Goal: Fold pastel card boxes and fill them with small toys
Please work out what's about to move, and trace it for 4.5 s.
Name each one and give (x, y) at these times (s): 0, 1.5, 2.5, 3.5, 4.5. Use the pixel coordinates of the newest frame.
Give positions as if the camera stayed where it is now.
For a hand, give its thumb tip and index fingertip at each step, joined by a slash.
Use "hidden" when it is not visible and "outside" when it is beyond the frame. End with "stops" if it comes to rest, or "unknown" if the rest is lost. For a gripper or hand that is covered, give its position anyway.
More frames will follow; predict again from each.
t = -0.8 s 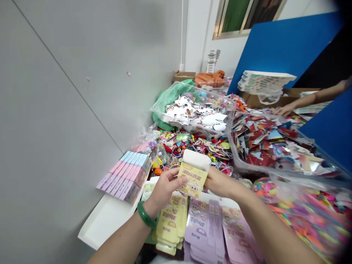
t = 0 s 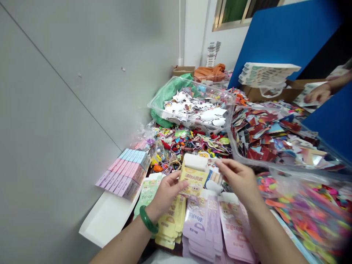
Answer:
yellow card box: (194, 178) (197, 190) (192, 185) (194, 184) (193, 190)
left hand: (191, 183)/(193, 173) (195, 197)/(196, 187) (189, 188)/(190, 178) (193, 192)/(192, 181) (193, 197)/(195, 190)
right hand: (216, 162)/(215, 164) (213, 176)/(204, 177) (209, 179)/(202, 175) (208, 182)/(199, 179) (208, 189)/(202, 195)

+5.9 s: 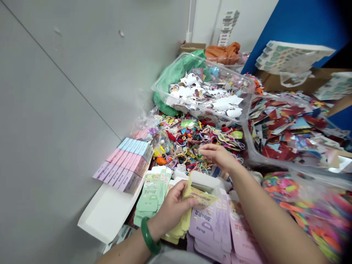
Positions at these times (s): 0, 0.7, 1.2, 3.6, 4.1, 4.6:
yellow card box: (199, 194) (212, 205) (214, 200) (209, 220) (92, 196) (97, 190)
small pale green toy: hidden (227, 208) (216, 202) hidden hidden hidden
left hand: (201, 201)/(198, 187) (215, 217)/(210, 199) (214, 213)/(212, 195) (199, 231)/(202, 209) (84, 201)/(83, 195) (97, 197)/(82, 189)
right hand: (198, 151)/(198, 153) (224, 201)/(219, 205) (235, 206)/(227, 195) unknown

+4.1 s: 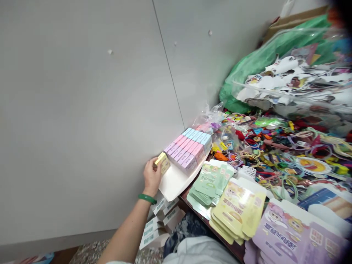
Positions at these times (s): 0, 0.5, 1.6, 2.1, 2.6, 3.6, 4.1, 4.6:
yellow card box: (238, 203) (238, 203) (238, 203) (238, 203) (233, 202) outside outside outside
left hand: (160, 163)/(159, 159) (167, 164)/(159, 155) (236, 209)/(228, 178) (235, 208)/(228, 177) (233, 207)/(227, 177) (318, 257)/outside outside/(337, 193) outside/(326, 194)

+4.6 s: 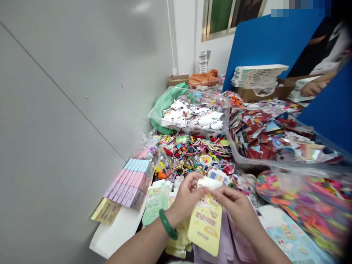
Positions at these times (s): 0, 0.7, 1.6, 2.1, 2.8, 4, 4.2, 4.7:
yellow card box: (207, 219) (207, 205) (204, 185) (203, 188) (209, 197) (206, 185) (205, 188) (198, 184)
red foil card: hidden hidden hidden (256, 151) (218, 182) (210, 179) hidden hidden
left hand: (210, 187)/(204, 182) (219, 208)/(218, 202) (209, 194)/(207, 182) (202, 192)/(197, 175) (206, 192)/(207, 179) (203, 187)/(203, 176) (203, 187)/(204, 176) (196, 182)/(192, 175)
right hand: (210, 190)/(213, 195) (216, 184)/(215, 187) (247, 153)/(246, 157) (256, 144)/(258, 147) (218, 166)/(218, 169) (215, 164)/(219, 168) (212, 170)/(213, 173) (286, 168)/(277, 167)

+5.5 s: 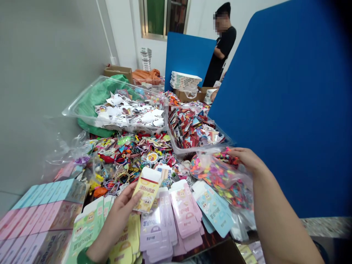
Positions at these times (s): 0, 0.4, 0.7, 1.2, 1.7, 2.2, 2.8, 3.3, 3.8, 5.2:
yellow card box: (146, 191) (156, 194) (151, 201) (142, 200) (142, 196) (140, 198) (140, 194) (147, 194) (154, 201) (151, 209)
small pink and orange toy: (225, 154) (168, 167) (153, 185) hidden hidden hidden hidden hidden hidden hidden
small light blue toy packet: hidden hidden hidden hidden hidden hidden (138, 174) (150, 179) (159, 192) hidden
left hand: (142, 191)/(141, 182) (152, 194)/(152, 185) (146, 197)/(148, 189) (140, 196)/(142, 189) (138, 197)/(140, 192) (136, 197)/(138, 193) (137, 195)/(137, 187) (146, 201)/(145, 191) (152, 207)/(150, 196) (159, 216)/(159, 206)
right hand: (224, 153)/(227, 154) (170, 169)/(170, 170) (154, 185)/(153, 184) (142, 185)/(148, 191) (144, 164)/(147, 158) (140, 153)/(148, 156) (138, 178)/(143, 176) (154, 182)/(152, 182) (166, 191)/(163, 192) (158, 217)/(158, 219)

